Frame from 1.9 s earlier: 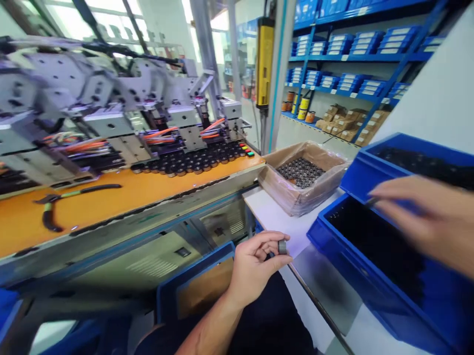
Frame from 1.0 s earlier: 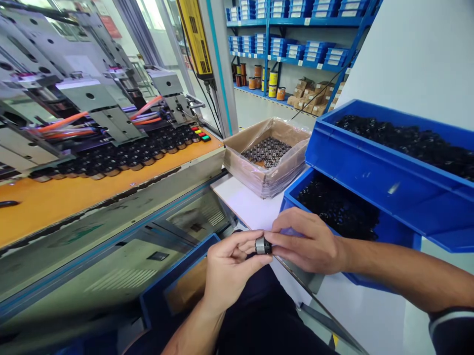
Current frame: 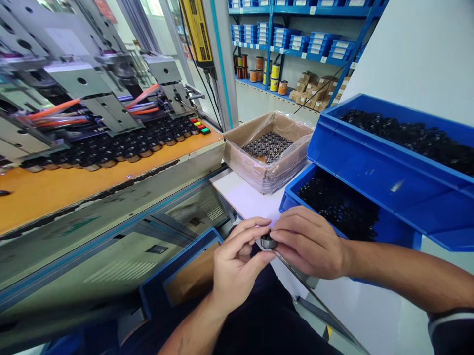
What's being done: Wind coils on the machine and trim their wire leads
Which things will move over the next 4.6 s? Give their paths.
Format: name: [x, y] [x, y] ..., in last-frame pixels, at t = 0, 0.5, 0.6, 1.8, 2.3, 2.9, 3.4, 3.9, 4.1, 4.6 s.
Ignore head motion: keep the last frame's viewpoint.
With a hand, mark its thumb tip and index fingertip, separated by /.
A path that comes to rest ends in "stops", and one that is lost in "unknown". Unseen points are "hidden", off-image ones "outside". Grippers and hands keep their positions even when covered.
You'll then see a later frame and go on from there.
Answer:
silver metal ring core: [268, 244] [269, 240] [271, 241] [154, 143] hidden hidden hidden hidden hidden hidden
silver metal ring core: hidden hidden hidden hidden hidden hidden [244, 221] [261, 247] [261, 242] [262, 239]
black plastic end cap: hidden hidden hidden hidden hidden hidden [295, 186] [268, 249] [268, 244] [269, 239]
left hand: [277, 252]/[271, 232] [270, 249]/[269, 225] [270, 248]/[273, 232] [160, 143]/[151, 139] [261, 155]/[259, 151] [273, 143]/[271, 138] [255, 231]/[251, 209] [271, 262]/[267, 233] [273, 257]/[268, 229] [273, 253]/[269, 226]

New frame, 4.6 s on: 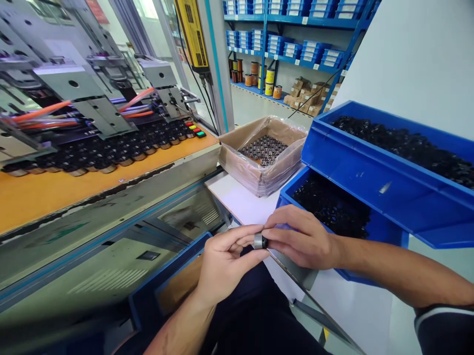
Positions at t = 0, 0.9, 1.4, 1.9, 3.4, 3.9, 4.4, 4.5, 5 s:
silver metal ring core: [258, 242] [257, 241] [257, 240] [257, 241] [241, 238] [238, 238] [239, 239] [243, 241] [266, 235]
black plastic end cap: [264, 242] [264, 242] [264, 240] [263, 242] [236, 240] [233, 240] [234, 241] [237, 242] hidden
black plastic end cap: hidden hidden hidden hidden hidden hidden [296, 202] [273, 236] [274, 235]
left hand: [269, 255]/[264, 228] [269, 253]/[263, 228] [268, 254]/[263, 226] [268, 256]/[263, 227] [259, 249]/[252, 228] [251, 253]/[244, 228] [252, 254]/[245, 229] [257, 255]/[250, 230] [277, 247]/[269, 223]

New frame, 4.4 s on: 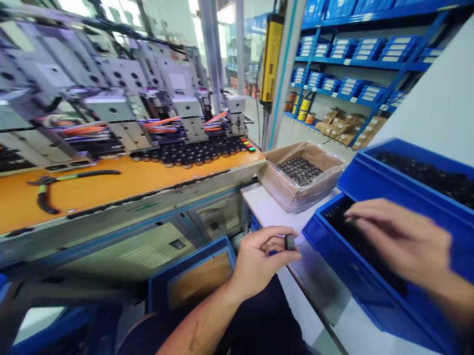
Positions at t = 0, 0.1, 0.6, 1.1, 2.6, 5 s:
silver metal ring core: [290, 242] [293, 244] [311, 246] [308, 246] [317, 247] hidden
black plastic end cap: [349, 220] [324, 245] [323, 245] [317, 247] [316, 240] hidden
left hand: [302, 257]/[296, 235] [305, 259]/[300, 236] [320, 259]/[314, 235] [320, 262]/[314, 236] [310, 247]/[318, 232] [294, 181]/[292, 178]
right hand: [353, 231]/[346, 227] [341, 243]/[332, 239] [331, 252]/[326, 243] [325, 254]/[320, 247] [323, 250]/[321, 243] [347, 238]/[334, 242]

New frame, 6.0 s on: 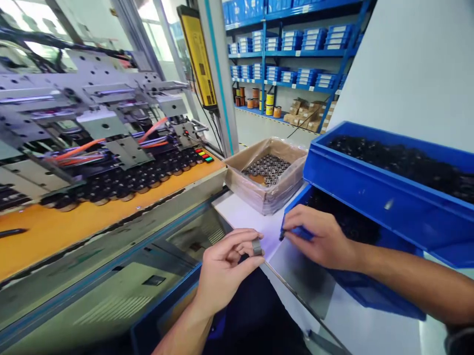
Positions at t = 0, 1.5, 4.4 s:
silver metal ring core: [257, 248] [267, 266] [244, 264]
black plastic end cap: [282, 235] [273, 268] [239, 265]
left hand: [263, 259]/[259, 237] [277, 277]/[270, 251] [258, 277]/[249, 253]
right hand: [289, 231]/[287, 232] [280, 270]/[272, 262] unknown

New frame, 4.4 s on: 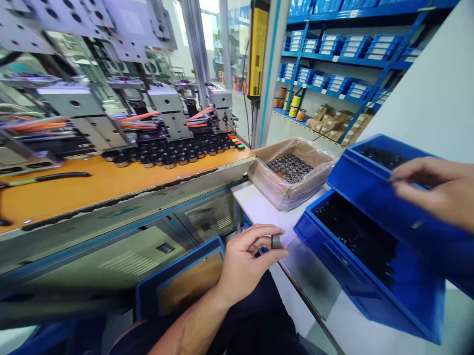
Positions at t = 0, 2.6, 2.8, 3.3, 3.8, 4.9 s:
silver metal ring core: [276, 242] [290, 250] [288, 255] [294, 251] [296, 252] [306, 252]
black plastic end cap: [271, 242] [285, 251] hidden hidden hidden hidden
black plastic end cap: hidden [358, 218] [298, 256] [302, 253] [304, 254] [306, 247]
left hand: [288, 255]/[282, 234] [306, 266]/[296, 240] [302, 270]/[297, 241] [302, 266]/[302, 238] [306, 271]/[301, 240] [306, 258]/[307, 238]

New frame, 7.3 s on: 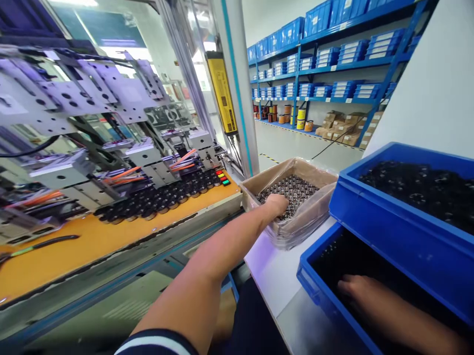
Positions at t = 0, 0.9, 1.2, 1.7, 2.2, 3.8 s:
silver metal ring core: hidden [229, 350] outside outside outside outside
black plastic end cap: hidden [292, 335] outside outside outside outside
left hand: [291, 212]/[289, 205] outside/[238, 338] outside outside outside outside/[228, 347]
right hand: [356, 297]/[342, 301] [294, 349]/[294, 349] outside outside outside unknown

